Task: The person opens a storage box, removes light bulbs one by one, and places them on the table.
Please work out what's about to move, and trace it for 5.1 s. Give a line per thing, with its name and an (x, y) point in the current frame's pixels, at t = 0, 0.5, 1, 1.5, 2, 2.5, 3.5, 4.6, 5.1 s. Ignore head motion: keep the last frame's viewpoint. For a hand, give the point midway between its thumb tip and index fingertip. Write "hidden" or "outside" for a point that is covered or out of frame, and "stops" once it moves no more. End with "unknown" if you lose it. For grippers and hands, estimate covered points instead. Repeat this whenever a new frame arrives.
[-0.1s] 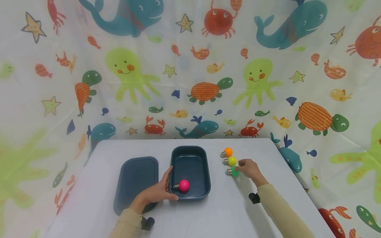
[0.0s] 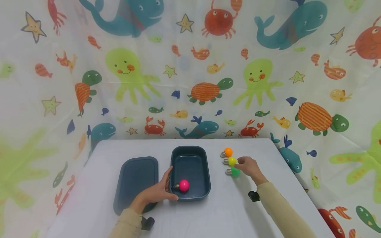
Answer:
pink light bulb: (182, 186) (182, 186) (182, 186) (182, 186) (182, 186) (182, 186) (183, 188) (186, 186) (190, 177)
right hand: (233, 165) (218, 156) (203, 156) (190, 158) (184, 162) (179, 168) (180, 181) (183, 186) (187, 176)

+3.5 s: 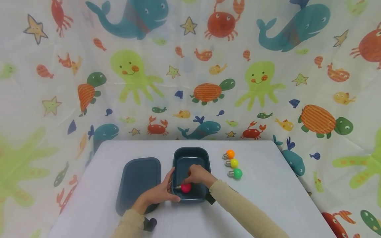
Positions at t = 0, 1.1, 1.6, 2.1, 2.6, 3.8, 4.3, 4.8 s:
pink light bulb: (184, 188) (187, 185) (191, 177) (197, 171) (205, 171) (228, 173) (236, 176) (240, 183)
right hand: (182, 181) (184, 185) (189, 176) (195, 170) (203, 170) (227, 172) (235, 175) (239, 183)

